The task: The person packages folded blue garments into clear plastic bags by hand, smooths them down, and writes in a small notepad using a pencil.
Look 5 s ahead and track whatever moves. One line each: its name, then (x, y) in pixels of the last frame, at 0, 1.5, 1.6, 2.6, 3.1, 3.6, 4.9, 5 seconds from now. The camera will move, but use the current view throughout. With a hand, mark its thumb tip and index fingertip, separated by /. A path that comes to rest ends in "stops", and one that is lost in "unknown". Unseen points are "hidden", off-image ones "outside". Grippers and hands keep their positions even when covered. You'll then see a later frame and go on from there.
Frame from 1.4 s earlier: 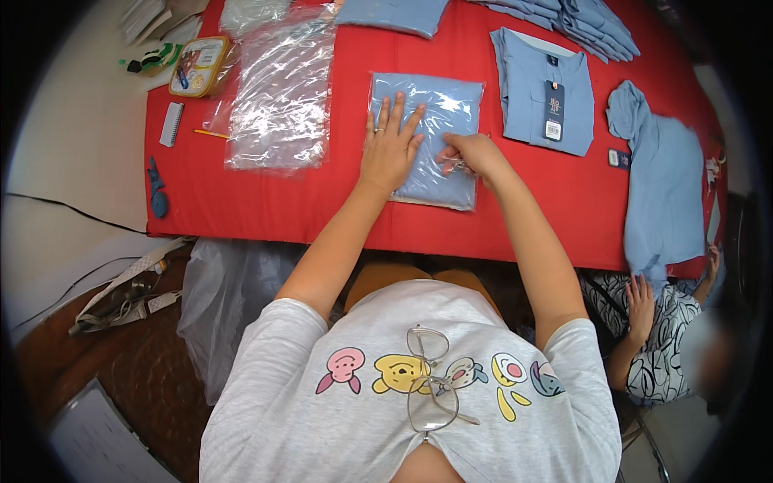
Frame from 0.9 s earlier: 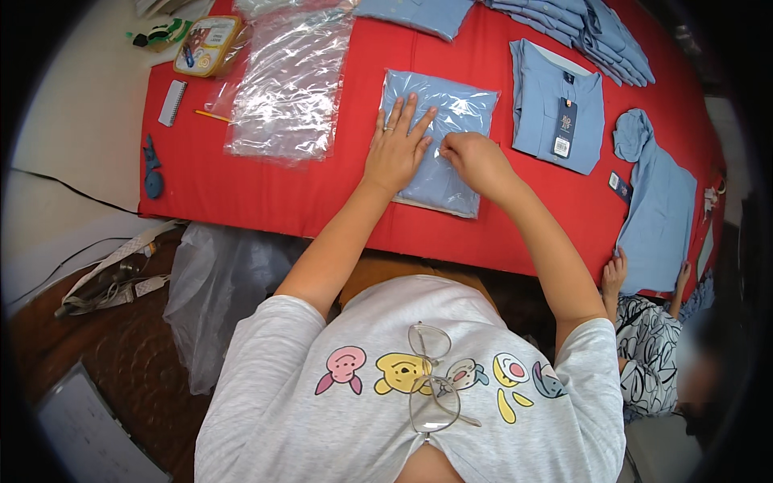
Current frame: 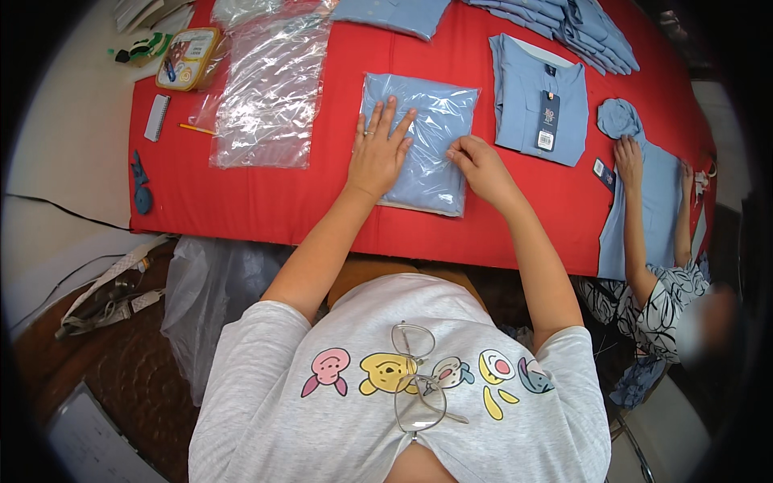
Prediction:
blue shirt packed in clear bag: (419, 144) hidden (419, 143) (417, 143) (418, 144) (412, 139) (402, 132) (404, 130)
right hand: (450, 150)/(454, 153) (474, 130)/(470, 135) (508, 113)/(500, 121) (458, 164)/(461, 170) (458, 160)/(462, 167) (474, 146)/(477, 144) (407, 149)/(426, 113) (405, 147)/(425, 110)

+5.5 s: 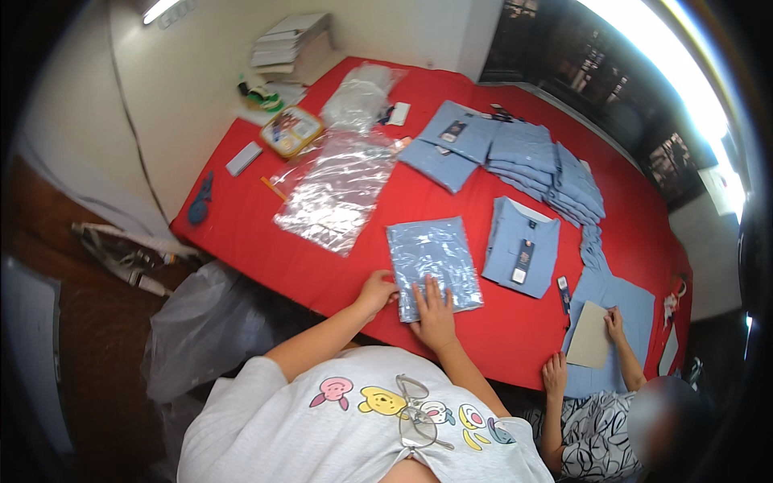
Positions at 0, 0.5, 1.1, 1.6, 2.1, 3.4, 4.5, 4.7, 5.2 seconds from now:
blue shirt packed in clear bag: (432, 266) (461, 204) (429, 112) stops
folded blue shirt with tag: (522, 246) (522, 246) (522, 246) (522, 246) (522, 246) (522, 246) (522, 246) (520, 245) (464, 279)
clear plastic bag: (337, 193) (337, 193) (336, 195) (335, 192) (329, 199) (406, 312) (498, 359) (481, 386) (459, 387)
left hand: (401, 286)/(392, 272) (333, 268)/(339, 262) (295, 244)/(300, 240) (310, 236)/(315, 224) (325, 259)/(334, 248) (431, 292)/(464, 297) (473, 294)/(473, 301) (487, 265)/(478, 261) (420, 298)/(414, 301)
right hand: (416, 319)/(413, 284) (497, 184)/(502, 170) (351, 240)/(354, 229) (342, 250)/(347, 241) (348, 213)/(355, 212) (469, 341)/(466, 329) (492, 372)/(492, 366) (470, 406)/(469, 404) (444, 411)/(442, 408)

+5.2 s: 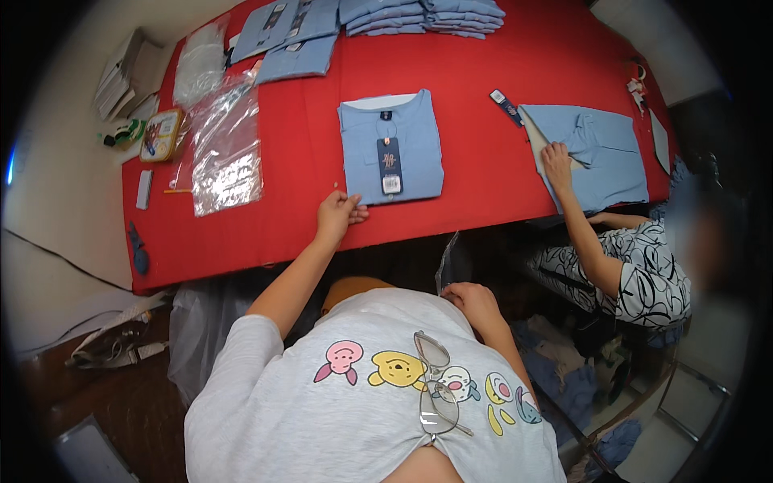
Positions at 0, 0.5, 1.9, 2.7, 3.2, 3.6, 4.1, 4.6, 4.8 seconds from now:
folded blue shirt with tag: (391, 149) (379, 200) (379, 200) (379, 200) (379, 200) (377, 203) (375, 206) stops
clear plastic bag: (449, 263) (388, 286) (388, 267) (389, 273) (381, 273) (392, 263) (386, 255) stops
left hand: (359, 193)/(354, 200) (386, 296)/(379, 268) (338, 267)/(335, 264) (340, 277)/(338, 275) (327, 252)/(324, 253) (374, 210)/(362, 188) (384, 202)/(377, 183) (343, 250)/(336, 237) (340, 245)/(331, 244)
right hand: (451, 297)/(448, 294) (407, 296)/(400, 296) (418, 229)/(421, 224) (421, 245)/(426, 241) (421, 240)/(428, 239) (426, 232)/(431, 232) (425, 217)/(430, 213) (413, 217)/(415, 209) (412, 215)/(414, 206)

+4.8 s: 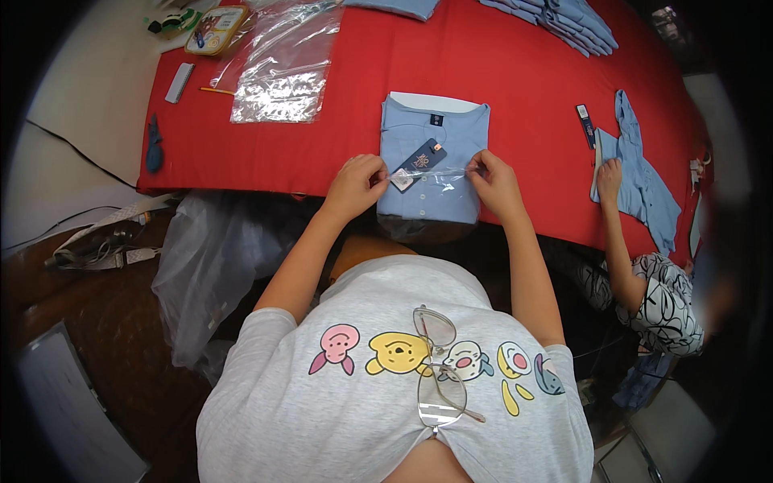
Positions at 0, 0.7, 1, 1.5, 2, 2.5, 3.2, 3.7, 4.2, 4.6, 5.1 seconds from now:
folded blue shirt with tag: (432, 158) (431, 157) (431, 157) (431, 157) (432, 156) (433, 153) (441, 171) (444, 158) (473, 36) (440, 103) (443, 102)
clear plastic bag: (428, 205) (423, 205) (425, 205) (424, 203) (429, 192) (428, 178) (439, 184) (443, 163) (465, 61) (438, 121) (442, 121)
left hand: (386, 182)/(377, 178) (392, 174)/(387, 168) (395, 179)/(395, 160) (395, 172)/(395, 162) (399, 155)/(396, 148) (402, 133)/(397, 127) (404, 134)/(397, 130) (403, 86)/(397, 88) (393, 95)/(388, 86) (393, 177)/(400, 154) (430, 160)/(438, 146)
right hand: (469, 173)/(473, 166) (418, 175)/(422, 171) (417, 163)/(420, 162) (422, 158)/(422, 151) (459, 159)/(456, 152) (461, 146)/(462, 138) (483, 146)/(489, 143) (505, 106)/(507, 105) (531, 137)/(528, 127) (466, 211)/(462, 195) (448, 209)/(436, 182)

